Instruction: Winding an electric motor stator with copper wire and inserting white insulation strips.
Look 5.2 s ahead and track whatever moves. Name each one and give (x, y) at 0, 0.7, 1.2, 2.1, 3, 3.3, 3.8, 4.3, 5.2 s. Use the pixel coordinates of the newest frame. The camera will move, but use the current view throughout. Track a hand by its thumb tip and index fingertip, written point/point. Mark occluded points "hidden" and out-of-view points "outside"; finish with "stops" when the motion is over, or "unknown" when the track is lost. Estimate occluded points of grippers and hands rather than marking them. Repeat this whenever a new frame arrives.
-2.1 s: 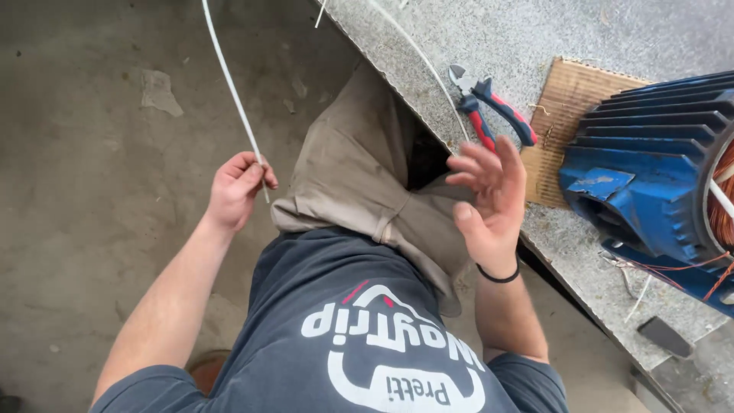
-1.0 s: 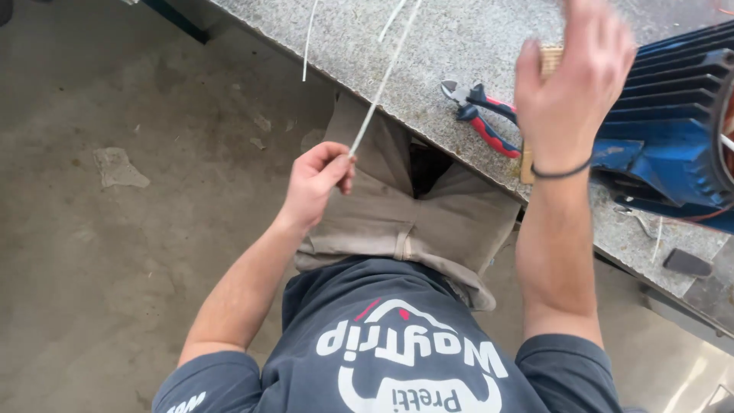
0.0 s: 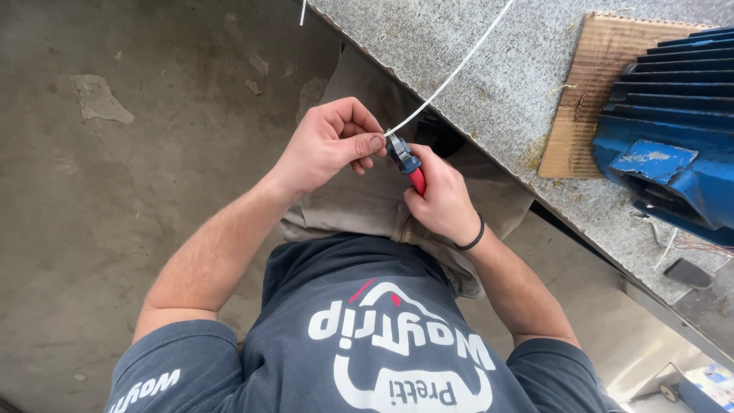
red and blue diagonal cutters: (405, 161) (404, 164) (401, 166) (394, 152) (511, 165) (500, 120) (540, 137) stops
long white insulation sleeving: (458, 69) (455, 76) (453, 76) (447, 71) (477, 48) stops
short white insulation sleeve: hidden hidden hidden hidden (392, 126) (455, 173) (595, 289) (731, 394) outside
left hand: (378, 136)/(377, 134) (380, 141)/(373, 137) (378, 147)/(371, 139) (373, 136)/(372, 137) (385, 134)/(389, 123) (454, 173)/(457, 164) (587, 281)/(614, 273) (698, 351)/(701, 335) outside
right hand: (412, 190)/(403, 150) (413, 190)/(402, 141) (410, 190)/(400, 144) (400, 174)/(392, 139) (496, 193)/(522, 158) (500, 148)/(541, 113) (575, 304)/(632, 302) outside outside

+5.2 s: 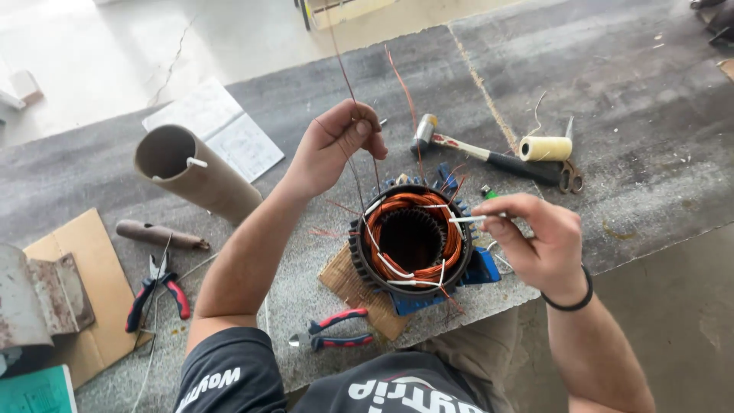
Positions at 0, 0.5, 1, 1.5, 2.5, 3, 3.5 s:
short white insulation sleeve: (476, 218) outside outside outside outside (383, 24) (384, 15)
copper lead wire: (354, 103) (378, 63) (362, 61) (361, 70) (371, 91) (372, 98) (371, 117)
left hand: (369, 129)/(379, 130) (379, 40)/(409, 35) (371, 17)/(402, 2) (373, 16)/(407, 7) (393, 32)/(420, 27) (360, 104)/(382, 110) (380, 86)/(400, 93)
right hand: (491, 213)/(491, 205) outside outside outside outside (426, 6)/(425, 4) (372, 32)/(382, 17)

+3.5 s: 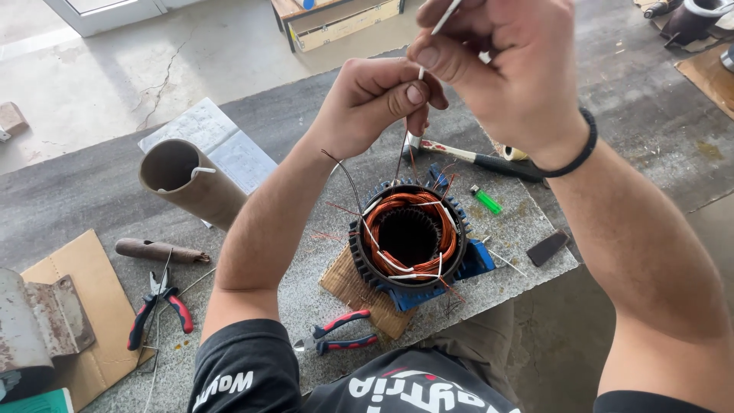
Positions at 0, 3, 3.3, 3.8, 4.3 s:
short white insulation sleeve: (440, 25) (373, 232) (376, 233) (382, 236) (386, 240)
copper lead wire: (408, 124) hidden (333, 185) (331, 209) (333, 246)
right hand: (430, 41)/(436, 27) (378, 240)/(386, 236) (384, 239)/(386, 234) (389, 240)/(391, 233) (406, 251)/(400, 244)

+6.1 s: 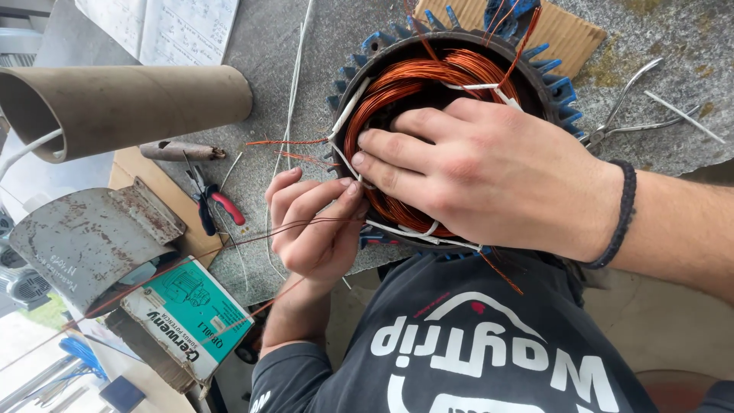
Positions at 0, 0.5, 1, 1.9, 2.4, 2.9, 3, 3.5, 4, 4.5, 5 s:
short white insulation sleeve: (360, 177) (368, 179) (356, 161) (354, 164) (357, 161) (359, 156) (364, 153) (377, 174) hidden hidden hidden
copper lead wire: (258, 237) (252, 230) (302, 307) (306, 320) (307, 326) (320, 309) (320, 310) (318, 305) (322, 311) (319, 317) (311, 325)
left hand: (365, 198)/(360, 188) (365, 210)/(366, 199) (357, 203)/(356, 201) (375, 244)/(360, 205) (373, 242)/(361, 197) (369, 247)/(368, 191) (371, 244)/(369, 188) (376, 236)/(381, 182) (378, 226)/(380, 188) (373, 226)/(371, 188) (369, 223)/(374, 191)
right hand: (414, 194)/(365, 152) (416, 195)/(363, 145) (398, 251)/(378, 224) (395, 247)/(373, 216) (395, 251)/(380, 214) (405, 253)/(381, 215) (407, 249)/(384, 210) (396, 157)/(395, 141) (400, 165)/(404, 155) (398, 170)/(399, 157) (388, 175)/(390, 162)

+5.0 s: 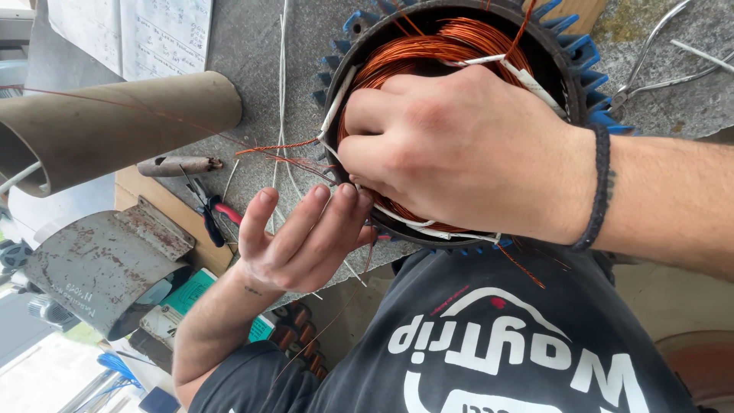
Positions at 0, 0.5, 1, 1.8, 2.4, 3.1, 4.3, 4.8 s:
short white insulation sleeve: hidden hidden (228, 211) (228, 211) (228, 211) (228, 211) (228, 211) (211, 193)
copper lead wire: (315, 338) (309, 349) (300, 350) (253, 394) hidden hidden outside (160, 241)
left hand: (364, 227)/(365, 192) (338, 241)/(347, 207) (314, 244)/(318, 209) (260, 229)/(234, 217) (220, 204)/(197, 189) (208, 124)/(205, 106) (160, 119)/(173, 97) (161, 117)/(174, 99)
right hand: (379, 176)/(379, 162) (352, 239)/(320, 199) (391, 267)/(353, 229) (306, 225)/(249, 198) (219, 167)/(196, 147) (252, 135)/(242, 111) (170, 155)/(142, 49) (288, 179)/(314, 134)

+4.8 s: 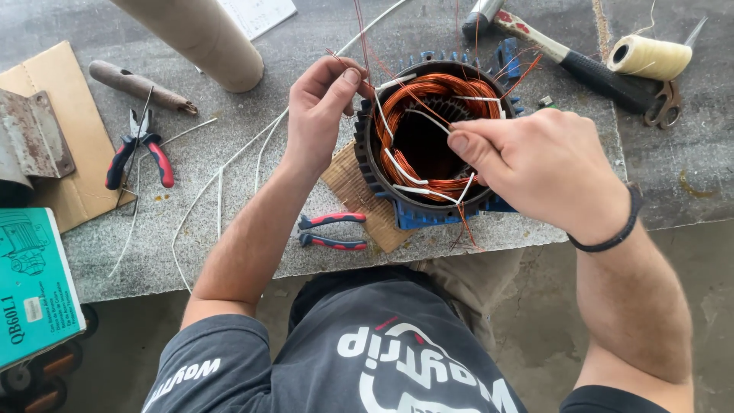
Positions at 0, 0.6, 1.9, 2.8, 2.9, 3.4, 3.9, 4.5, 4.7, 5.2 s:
short white insulation sleeve: (428, 118) (428, 108) (431, 128) (424, 126) (421, 128) (406, 128) (392, 129) stops
copper lead wire: (430, 110) (510, 83) (399, 107) (399, 100) (401, 95) (344, 101) (283, 118) (375, 139) (256, 121) (236, 139)
left hand: (352, 75)/(363, 75) (384, 105)/(367, 58) (371, 119)/(365, 68) (378, 104)/(393, 60) (368, 98)/(383, 65) (260, 102)/(268, 101) (179, 132)/(190, 127) (354, 159)/(371, 139) (345, 160)/(373, 142) (349, 172)/(380, 129)
right hand: (461, 141)/(463, 138) outside (432, 111)/(419, 100) (430, 102)/(416, 87) (431, 106)/(419, 87) (425, 139)/(412, 112) (412, 116)/(405, 101) (414, 126)/(411, 114) stops

